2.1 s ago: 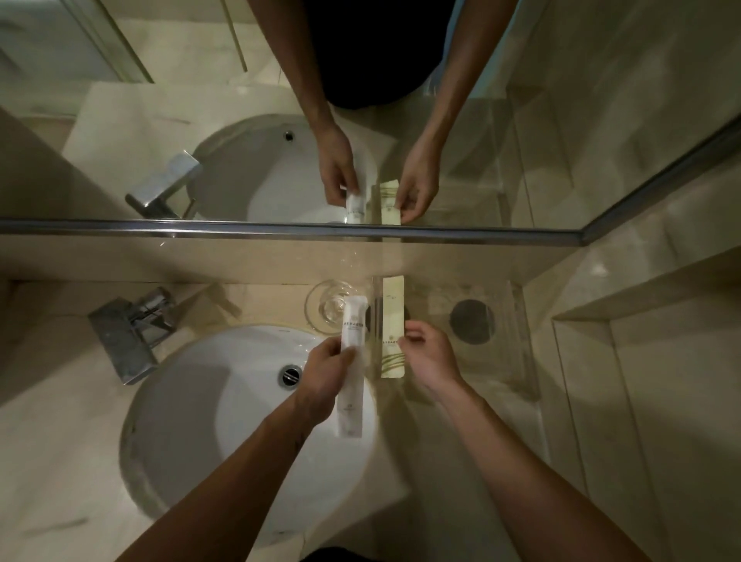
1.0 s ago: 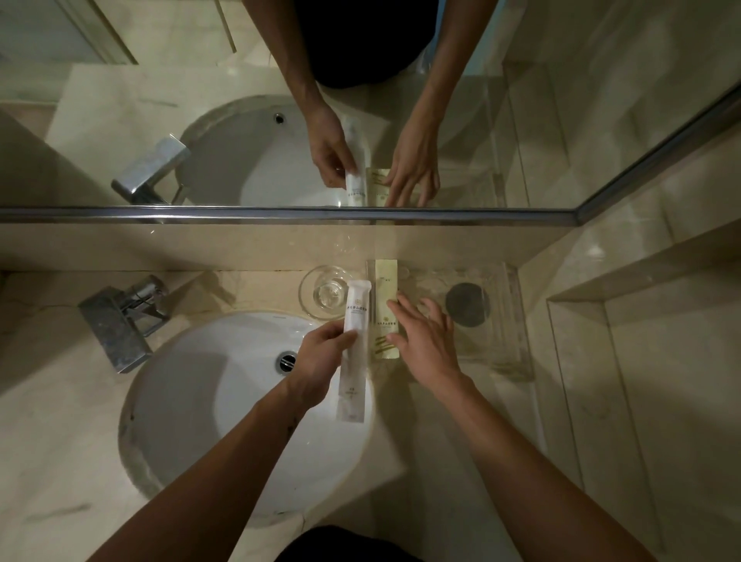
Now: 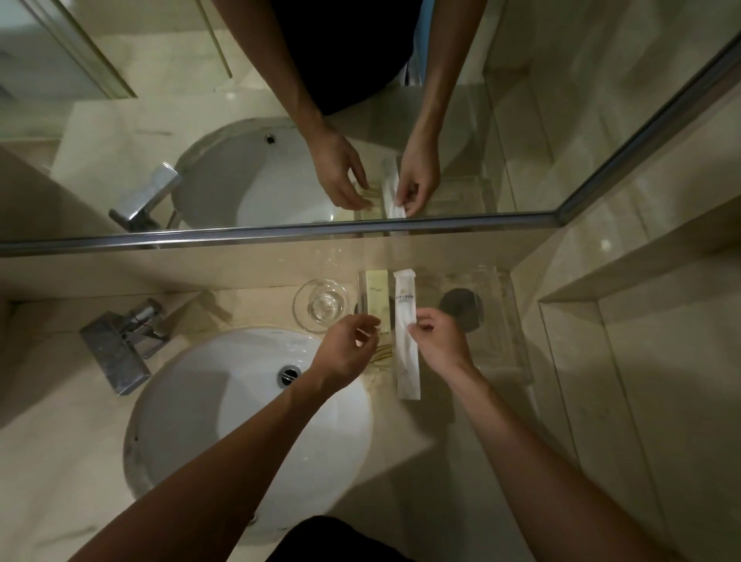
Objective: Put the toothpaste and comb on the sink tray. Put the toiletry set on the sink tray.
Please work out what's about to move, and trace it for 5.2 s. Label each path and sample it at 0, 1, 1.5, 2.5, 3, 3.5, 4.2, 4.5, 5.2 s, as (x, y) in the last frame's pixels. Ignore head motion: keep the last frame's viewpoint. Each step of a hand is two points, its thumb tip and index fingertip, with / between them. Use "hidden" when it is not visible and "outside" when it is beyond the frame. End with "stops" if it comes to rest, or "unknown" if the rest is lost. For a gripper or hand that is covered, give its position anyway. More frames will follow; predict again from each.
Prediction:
long white toiletry packet: (406, 335) (402, 329) (403, 328) (406, 319) (406, 319) (406, 319) (406, 319) hidden hidden
left hand: (377, 334)/(379, 321) (383, 361)/(376, 318) (383, 362)/(373, 320) (334, 396)/(334, 355) (229, 553)/(250, 480) outside outside outside unknown
right hand: (410, 323)/(408, 316) (399, 335)/(404, 296) (399, 338)/(402, 300) (391, 388)/(390, 360) (331, 548)/(331, 496) outside outside outside unknown

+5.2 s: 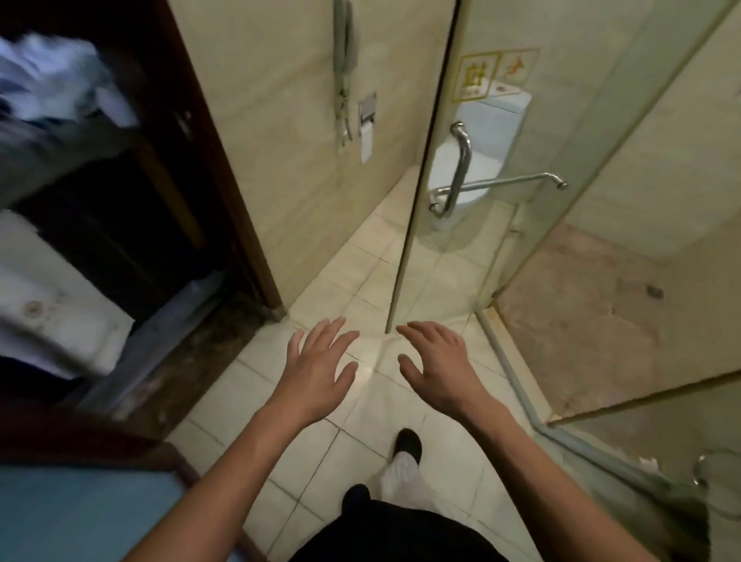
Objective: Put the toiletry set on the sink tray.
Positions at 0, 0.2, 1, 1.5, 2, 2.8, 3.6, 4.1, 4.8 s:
left hand: (352, 359)/(356, 328) (296, 338)/(294, 309) (133, 244)/(120, 233) (22, 207)/(13, 194) outside outside outside outside outside
right hand: (401, 353)/(399, 322) (342, 325)/(338, 299) (163, 229)/(155, 217) (56, 194)/(50, 182) outside outside outside outside outside

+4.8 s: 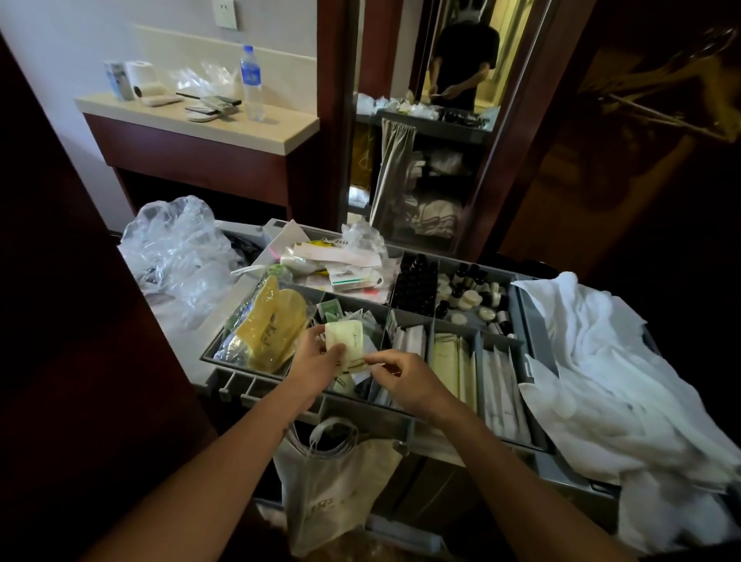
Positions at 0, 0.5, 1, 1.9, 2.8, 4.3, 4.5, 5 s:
small square pale yellow packet: (345, 345) (321, 356) (317, 362) (414, 420) outside hidden hidden hidden
translucent toiletry kit pouch: (369, 345) (357, 345) (358, 352) (451, 431) outside hidden hidden hidden
left hand: (340, 344)/(327, 329) (309, 343)/(312, 344) (307, 352)/(308, 354) (413, 417)/(413, 412) outside unknown
right hand: (373, 365)/(364, 358) (366, 359)/(360, 353) (366, 356)/(360, 361) (477, 435)/(475, 426) outside unknown

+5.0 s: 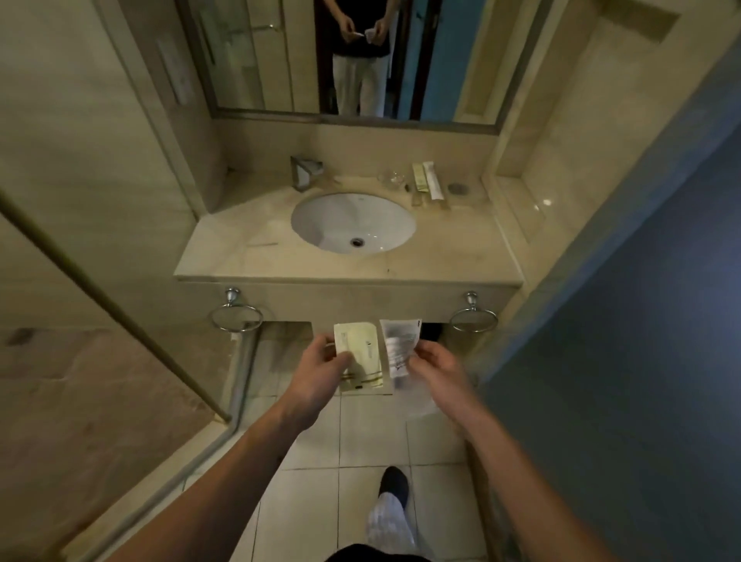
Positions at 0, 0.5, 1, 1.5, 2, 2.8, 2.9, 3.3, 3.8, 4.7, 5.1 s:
small square pale yellow packet: (359, 355) (404, 269) (395, 207) (400, 177) (428, 162) (435, 158) stops
translucent toiletry kit pouch: (404, 362) (432, 281) (430, 229) (435, 191) (451, 177) (453, 178) (453, 176) (456, 171) (453, 169) (449, 175) (447, 177)
left hand: (349, 358)/(347, 341) (395, 274)/(398, 264) (390, 213)/(390, 205) (394, 182)/(395, 177) (424, 167)/(418, 163) (430, 168)/(429, 163) stops
right hand: (409, 358)/(405, 345) (432, 260)/(424, 267) (434, 215)/(428, 214) (440, 175)/(435, 183) (453, 160)/(452, 166) (458, 160)/(456, 163) (454, 157)/(455, 161) (445, 167)/(459, 161) (451, 163)/(454, 165) (452, 172)/(448, 159) (445, 180)/(443, 166)

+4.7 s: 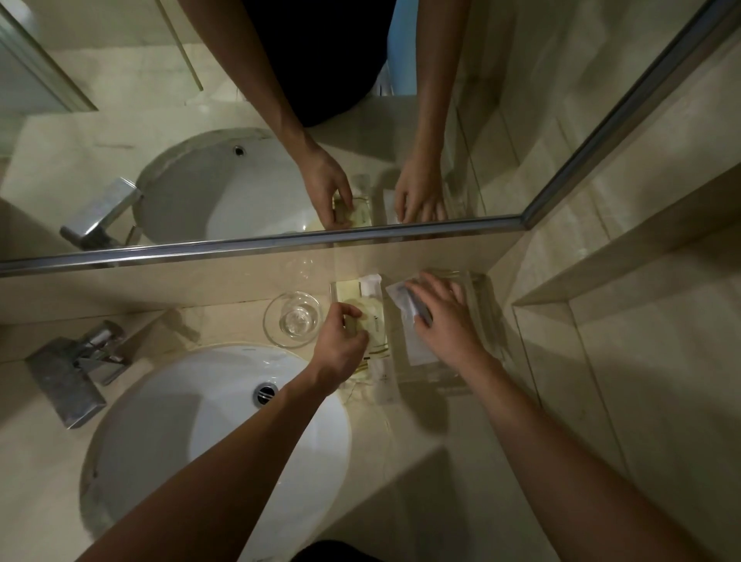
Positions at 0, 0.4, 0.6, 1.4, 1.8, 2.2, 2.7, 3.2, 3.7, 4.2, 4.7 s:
small square pale yellow packet: (367, 328) (368, 326) (365, 327) (372, 331) (413, 329) (456, 296) (427, 305) (439, 303) stops
translucent toiletry kit pouch: (413, 319) (411, 317) (408, 316) (407, 316) (404, 306) stops
left hand: (361, 333)/(358, 316) (364, 332)/(361, 315) (361, 332)/(358, 314) (357, 336)/(363, 316) (398, 330)/(398, 318) (418, 324)/(420, 303) (409, 338)/(416, 304) (405, 344)/(416, 304) (399, 355)/(408, 313) (362, 398)/(359, 353) (247, 503)/(251, 432)
right hand: (419, 315)/(409, 281) (405, 333)/(401, 290) (400, 331)/(399, 286) (408, 337)/(412, 282) (431, 323)/(436, 315) (469, 295)/(480, 275) (437, 321)/(431, 304) (439, 323)/(445, 299) (443, 335)/(447, 309) (418, 384)/(419, 353) (306, 470)/(309, 427)

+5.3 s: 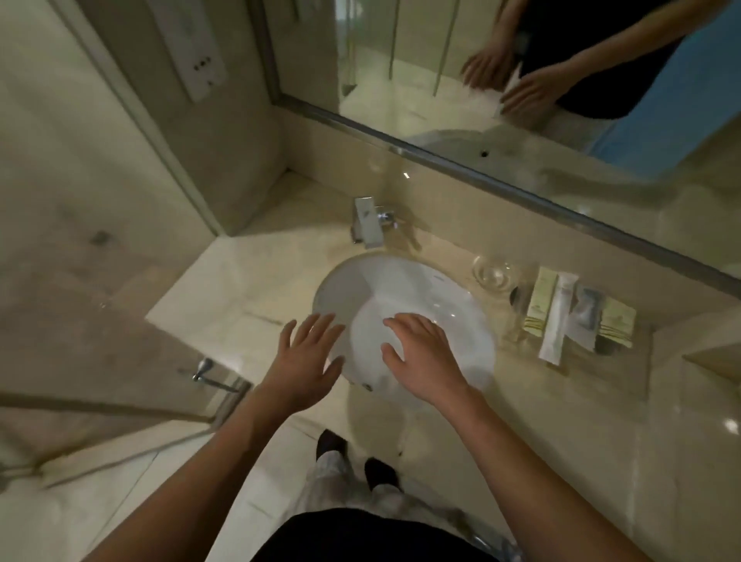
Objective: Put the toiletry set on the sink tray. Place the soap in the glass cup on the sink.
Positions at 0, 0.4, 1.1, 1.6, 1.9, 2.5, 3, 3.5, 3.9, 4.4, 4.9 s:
left hand: (342, 357)/(339, 327) (243, 475)/(232, 435) outside unknown
right hand: (384, 344)/(386, 320) (268, 424)/(259, 395) outside unknown

